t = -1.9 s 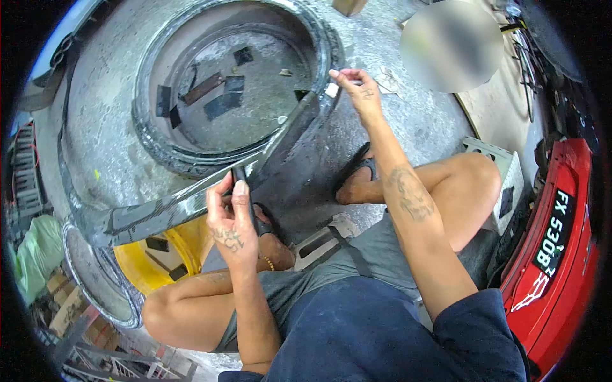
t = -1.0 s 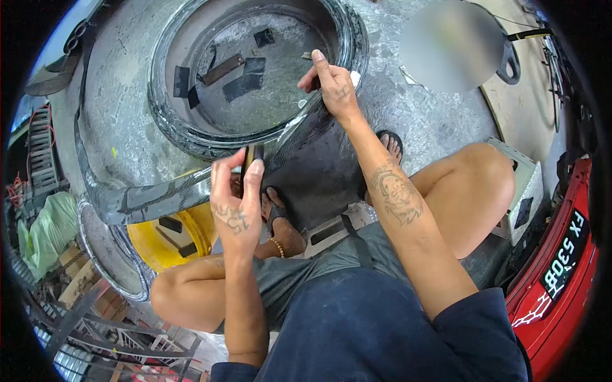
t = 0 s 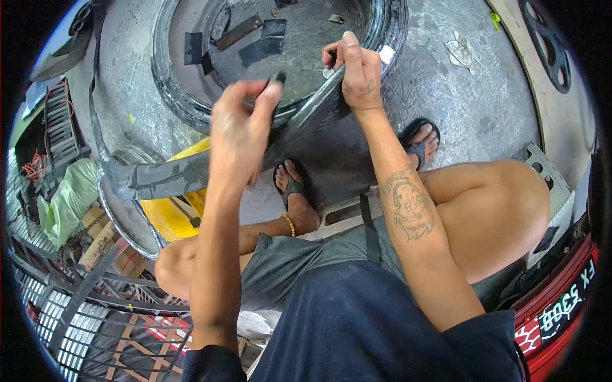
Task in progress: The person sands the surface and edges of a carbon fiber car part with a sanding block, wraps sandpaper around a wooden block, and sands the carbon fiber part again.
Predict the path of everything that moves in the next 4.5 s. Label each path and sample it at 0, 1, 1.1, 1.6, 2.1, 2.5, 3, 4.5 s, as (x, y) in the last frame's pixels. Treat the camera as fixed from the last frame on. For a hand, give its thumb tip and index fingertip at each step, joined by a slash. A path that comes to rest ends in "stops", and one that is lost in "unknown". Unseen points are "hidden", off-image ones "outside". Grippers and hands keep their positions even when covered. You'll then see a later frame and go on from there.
long curved carbon fiber car part: (191, 174) (211, 168) (209, 165) (213, 167) (211, 165) (195, 175) (214, 170) (216, 167)
wooden sanding block wrapped in black sandpaper: (272, 100) (292, 114) (288, 140) (299, 106) (290, 140) (266, 150) (293, 105) (172, 215)
left hand: (276, 89)/(266, 94) (300, 115)/(288, 101) (300, 132)/(286, 119) (303, 112)/(290, 97) (295, 142)/(286, 128) (277, 146)/(259, 135) (302, 106)/(288, 101) (169, 220)/(169, 221)
right hand: (346, 35)/(338, 68) (342, 38)/(325, 60) (343, 36)/(327, 58) (344, 36)/(324, 60) (341, 36)/(327, 59) (344, 35)/(331, 61) (342, 37)/(327, 61) (348, 32)/(324, 59)

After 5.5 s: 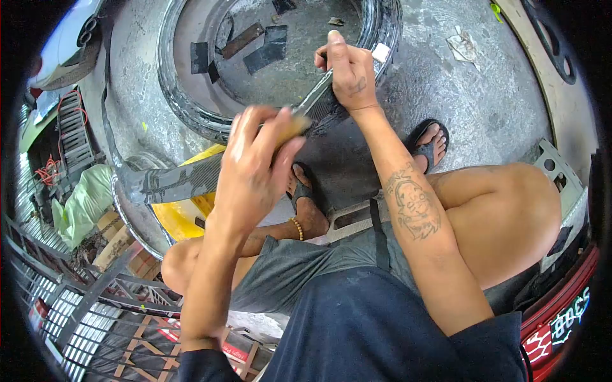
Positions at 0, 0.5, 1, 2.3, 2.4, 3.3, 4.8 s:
long curved carbon fiber car part: (203, 176) (213, 174) (253, 158) (213, 164) (208, 162) (212, 166) (210, 174)
wooden sanding block wrapped in black sandpaper: (292, 129) (314, 100) (238, 117) (289, 95) (280, 131) (294, 78) (291, 79)
left hand: (299, 143)/(293, 112) (310, 127)/(309, 94) (247, 119)/(234, 110) (293, 101)/(277, 89) (289, 133)/(274, 122) (301, 82)/(284, 77) (293, 79)/(277, 78)

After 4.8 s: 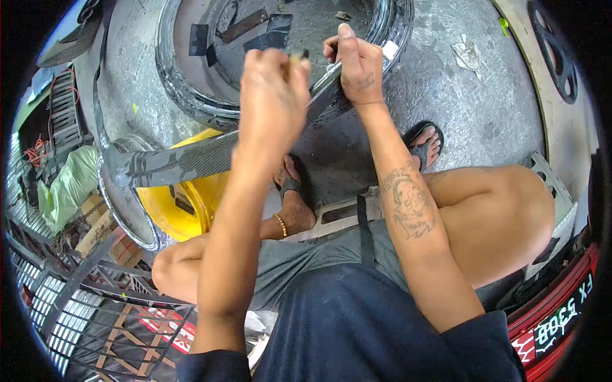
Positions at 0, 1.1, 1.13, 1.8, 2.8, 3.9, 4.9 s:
long curved carbon fiber car part: (203, 158) (167, 164) (168, 162) (188, 131) (189, 152) (167, 143) (211, 146)
wooden sanding block wrapped in black sandpaper: (298, 65) (244, 128) (245, 126) (278, 104) (294, 84) (259, 91) (173, 199)
left hand: (300, 64)/(283, 62) (238, 112)/(248, 110) (240, 111)/(249, 109) (276, 108)/(278, 97) (291, 73)/(284, 78) (260, 85)/(255, 94) (174, 197)/(175, 199)

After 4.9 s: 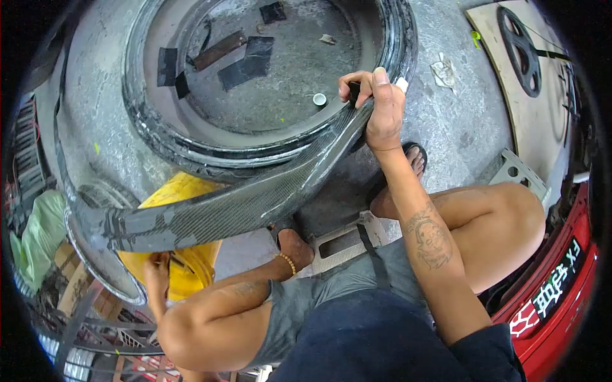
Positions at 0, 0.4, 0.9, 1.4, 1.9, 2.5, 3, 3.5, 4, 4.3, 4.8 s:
long curved carbon fiber car part: (225, 212) (227, 212) (226, 211) (191, 217) (167, 223) (159, 222) (159, 228) (184, 247) (159, 300) stops
wooden sanding block wrapped in black sandpaper: (161, 258) (165, 251) (186, 222) (322, 165) (309, 155) (308, 174) (308, 165) (263, 297) (252, 343) (249, 336) (217, 308)
left hand: (162, 255)/(163, 257) (190, 249)/(175, 243) (195, 236)/(181, 189) (318, 184)/(326, 147) (308, 155)/(298, 149) (312, 162)/(290, 177) (323, 147)/(300, 167) (237, 279)/(253, 258) (222, 346)/(229, 310) (221, 340)/(226, 307) (187, 305)/(188, 275)
right hand: (379, 70)/(357, 103) (378, 67)/(360, 102) (380, 69)/(350, 94) (366, 71)/(353, 96) (371, 71)/(347, 91) (363, 70)/(355, 95) (367, 69)/(342, 92) (365, 69)/(360, 61) unknown

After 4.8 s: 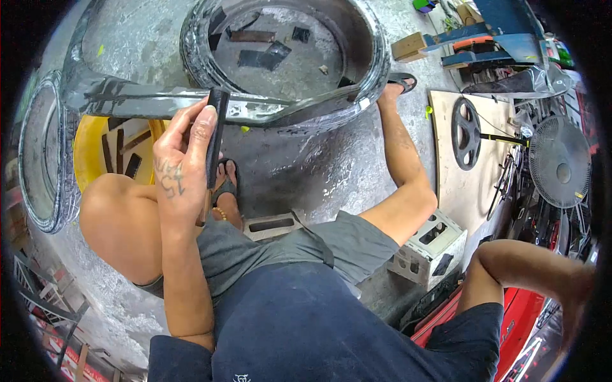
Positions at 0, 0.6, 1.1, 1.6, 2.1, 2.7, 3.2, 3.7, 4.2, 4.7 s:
long curved carbon fiber car part: (158, 102) (158, 102) (158, 102) (158, 102) (199, 93) (180, 99) (212, 102) (213, 106) (226, 106) (221, 106)
wooden sanding block wrapped in black sandpaper: (215, 141) (217, 138) (198, 158) (66, 169) (114, 134) (311, 108) (266, 123) (267, 126) (266, 129) (264, 130)
left hand: (211, 109)/(213, 103) (213, 108)/(215, 102) (190, 131)/(195, 121) (66, 141)/(65, 135) (125, 145)/(123, 131) (299, 118)/(312, 104) (270, 132)/(269, 110) (270, 131)/(273, 112) stops

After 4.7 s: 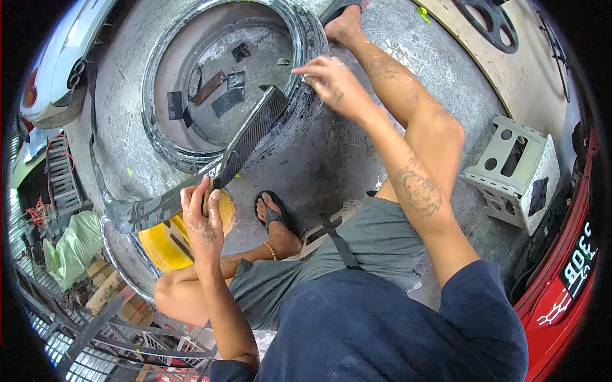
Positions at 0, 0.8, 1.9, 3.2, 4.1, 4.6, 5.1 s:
long curved carbon fiber car part: (172, 202) (172, 202) (172, 202) (166, 208) (231, 179) (235, 188) (239, 191)
wooden sanding block wrapped in black sandpaper: (208, 198) (208, 197) (210, 196) (202, 198) (216, 179) (232, 177) (289, 130)
small white block: (305, 79) (308, 79) (269, 111) (308, 70) stops
left hand: (213, 193)/(206, 178) (214, 193)/(207, 178) (213, 191)/(207, 176) (208, 193)/(205, 178) (223, 179)/(215, 155) (240, 177)/(228, 149) (298, 133)/(295, 109)
right hand: (309, 82)/(296, 73) (306, 88)/(307, 71) (268, 123)/(270, 106) (231, 155)/(233, 154) (273, 129)/(265, 133) (287, 130)/(273, 142) (310, 130)/(282, 122)

